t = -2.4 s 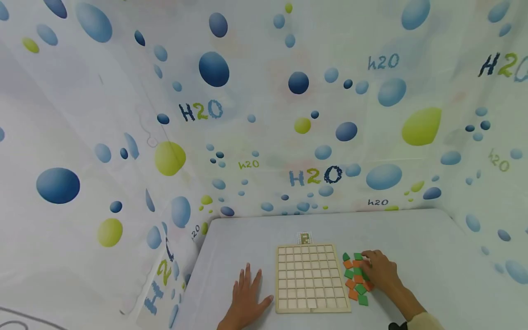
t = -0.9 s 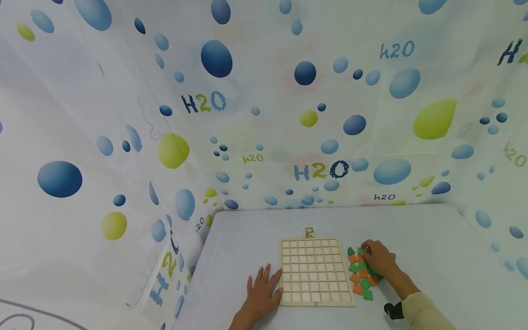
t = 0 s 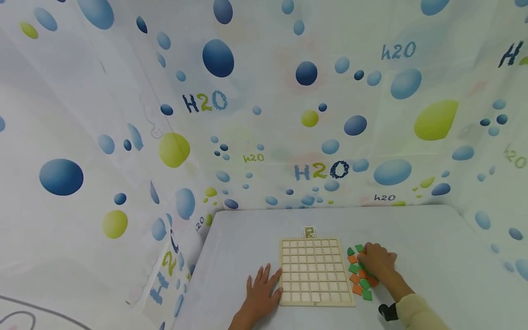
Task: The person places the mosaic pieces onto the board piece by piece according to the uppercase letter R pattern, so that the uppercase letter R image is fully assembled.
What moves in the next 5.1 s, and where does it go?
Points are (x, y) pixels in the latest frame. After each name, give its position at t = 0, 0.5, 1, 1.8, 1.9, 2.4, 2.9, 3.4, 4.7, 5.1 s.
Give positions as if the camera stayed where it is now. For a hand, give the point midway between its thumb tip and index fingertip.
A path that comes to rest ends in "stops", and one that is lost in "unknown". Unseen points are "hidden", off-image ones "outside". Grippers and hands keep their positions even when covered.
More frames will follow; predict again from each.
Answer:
green square tile: (360, 247) (354, 239) (351, 236) stops
orange square tile: (360, 254) (358, 248) (350, 243) (310, 246) (307, 248) (303, 249) stops
right hand: (356, 256) (351, 247) (345, 242) (302, 246) (299, 246) (294, 252) (295, 252) (301, 249) (348, 247) (361, 255)

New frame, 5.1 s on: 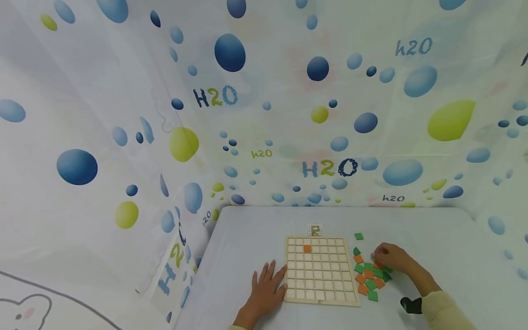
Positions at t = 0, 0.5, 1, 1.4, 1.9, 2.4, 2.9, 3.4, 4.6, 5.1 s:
green square tile: hidden (388, 267) (390, 265) (390, 260) (386, 256) (373, 250) (355, 243) (327, 245) (315, 249) (316, 249)
right hand: (368, 255) (383, 263) (383, 265) (384, 260) (379, 257) (366, 250) (346, 243) (320, 245) (309, 251) (327, 249)

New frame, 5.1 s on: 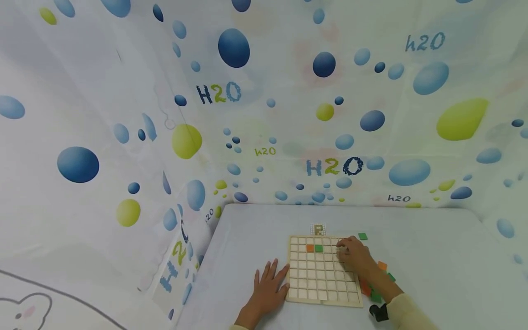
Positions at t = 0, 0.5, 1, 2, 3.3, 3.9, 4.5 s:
orange square tile: (382, 266) hidden hidden (379, 257) (354, 245) (334, 245) (328, 248)
right hand: (331, 249) (375, 261) (376, 265) (372, 257) (346, 244) (326, 244) (321, 248)

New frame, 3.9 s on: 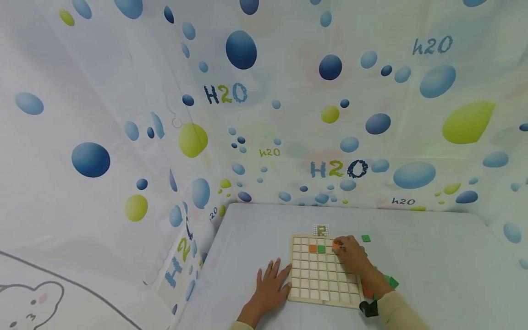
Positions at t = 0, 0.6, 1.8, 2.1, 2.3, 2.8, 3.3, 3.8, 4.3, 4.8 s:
right hand: (328, 245) (323, 249) (358, 248) (359, 253) (357, 254) (358, 253) (366, 252) (363, 252) (357, 249) (358, 251)

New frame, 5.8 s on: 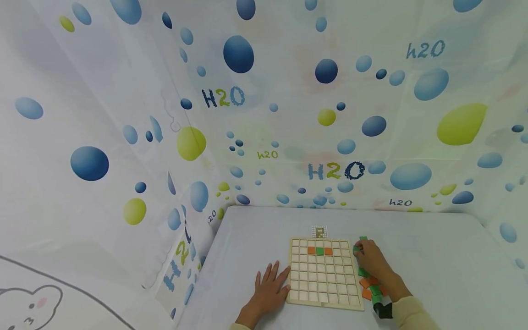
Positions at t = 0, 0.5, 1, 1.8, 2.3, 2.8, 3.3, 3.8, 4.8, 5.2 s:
green square tile: (363, 238) (363, 238) (363, 238) (363, 238) (364, 240) (361, 244) (362, 251) (362, 252) (349, 252) (331, 254)
dark green quarter-circle tile: (356, 250) (342, 252) (338, 252) stops
right hand: (349, 249) (334, 252) (329, 253) (332, 252) (357, 240) (356, 243) (354, 250) (355, 252) (339, 252) (322, 254)

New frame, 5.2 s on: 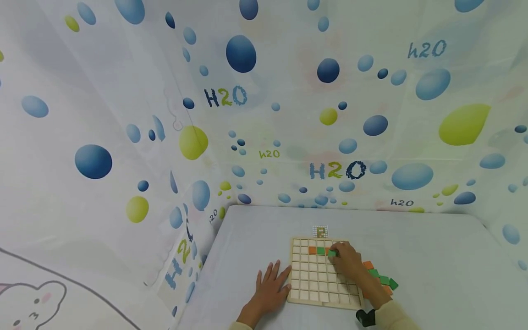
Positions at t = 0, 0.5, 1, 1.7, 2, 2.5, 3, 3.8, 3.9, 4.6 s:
green square tile: (332, 254) (316, 257) stops
green square tile: (363, 272) (363, 272) (363, 272) (363, 272) (363, 272) (363, 272) (364, 272) (364, 272) (364, 272) (367, 262)
right hand: (323, 254) (308, 256) (304, 259) (303, 260) (305, 260) (306, 261) (338, 259) (355, 273) (356, 272) (359, 262)

